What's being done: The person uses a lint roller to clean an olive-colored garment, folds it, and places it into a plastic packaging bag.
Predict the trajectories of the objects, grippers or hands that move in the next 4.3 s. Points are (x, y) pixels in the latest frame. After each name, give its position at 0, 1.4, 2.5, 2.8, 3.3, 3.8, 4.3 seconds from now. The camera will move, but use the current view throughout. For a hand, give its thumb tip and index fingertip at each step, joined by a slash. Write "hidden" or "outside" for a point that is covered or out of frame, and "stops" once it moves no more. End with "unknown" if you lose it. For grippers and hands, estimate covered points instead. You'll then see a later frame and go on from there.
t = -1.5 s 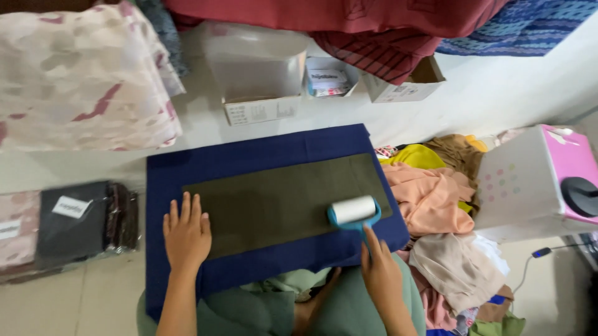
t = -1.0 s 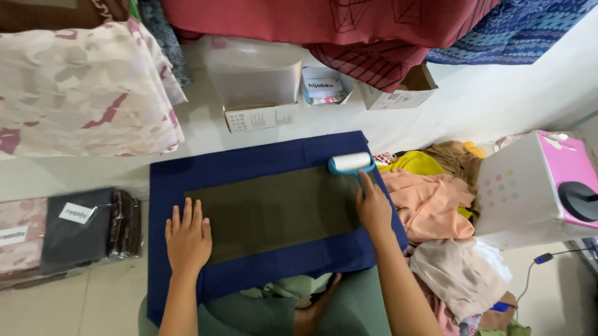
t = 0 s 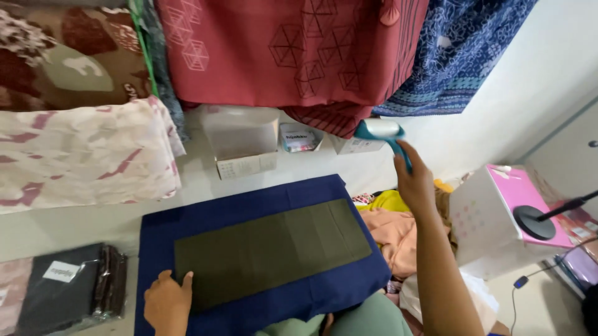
olive garment: (273, 251) (308, 237) (323, 236) (318, 238) (317, 238) (318, 237) (322, 237)
left hand: (189, 274)/(168, 276) (289, 230)/(279, 197) (321, 234)/(324, 224) (310, 243)/(306, 227) (314, 247)/(306, 227) (314, 247)/(305, 226) (316, 251)/(307, 225)
right hand: (397, 159)/(398, 145) (289, 273)/(285, 216) (358, 240)/(364, 222) (358, 237)/(361, 222) (340, 222)/(347, 209) (350, 220)/(338, 209) (361, 224)/(356, 210)

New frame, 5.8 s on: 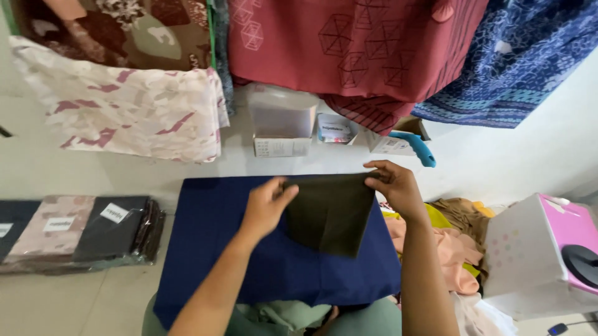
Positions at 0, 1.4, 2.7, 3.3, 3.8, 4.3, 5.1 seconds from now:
olive garment: (331, 211) (291, 226) (293, 231) (293, 226) (281, 228) (303, 238) (336, 244)
left hand: (298, 189)/(292, 186) (263, 224)/(258, 222) (268, 244)/(272, 237) (272, 218)/(263, 224) (274, 220)/(262, 220) (288, 204)/(289, 197) (308, 101)/(302, 102)
right hand: (366, 181)/(366, 166) (322, 220)/(326, 219) (324, 246)/(323, 237) (319, 216)/(322, 220) (281, 221)/(281, 206) (301, 234)/(297, 211) (337, 235)/(330, 223)

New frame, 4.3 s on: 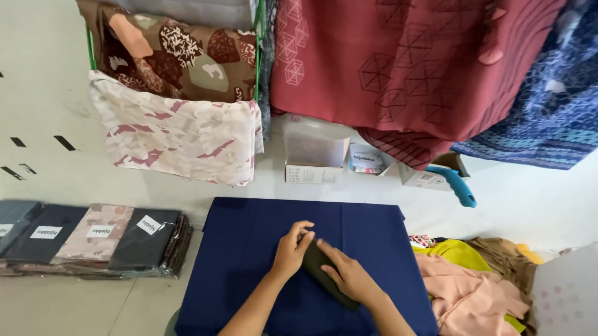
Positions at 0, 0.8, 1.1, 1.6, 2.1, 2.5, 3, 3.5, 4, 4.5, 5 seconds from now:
olive garment: (325, 271) (359, 281) (361, 280) (359, 279) (359, 282) (366, 278) (357, 296) (330, 277) (330, 270) (336, 270) (326, 257)
clear plastic packaging bag: hidden hidden (328, 138) (299, 192) (284, 269) (283, 269) (284, 265) (291, 248) stops
left hand: (312, 234)/(313, 226) (339, 134)/(333, 135) (332, 121)/(328, 121) (296, 234)/(304, 239) (272, 302)/(270, 291) (314, 273)/(310, 272) (313, 263)/(313, 262) (320, 259)/(320, 261) (318, 248)/(318, 249) (322, 254)/(323, 249) (331, 264)/(331, 244)
right hand: (324, 266)/(320, 242) (361, 271)/(354, 257) (361, 271)/(354, 257) (360, 270)/(354, 257) (361, 271)/(354, 259) (371, 269)/(364, 256) (355, 288)/(344, 278) (331, 277)/(334, 275) (328, 271)/(331, 265) (335, 304)/(329, 278) (325, 282)/(320, 267)

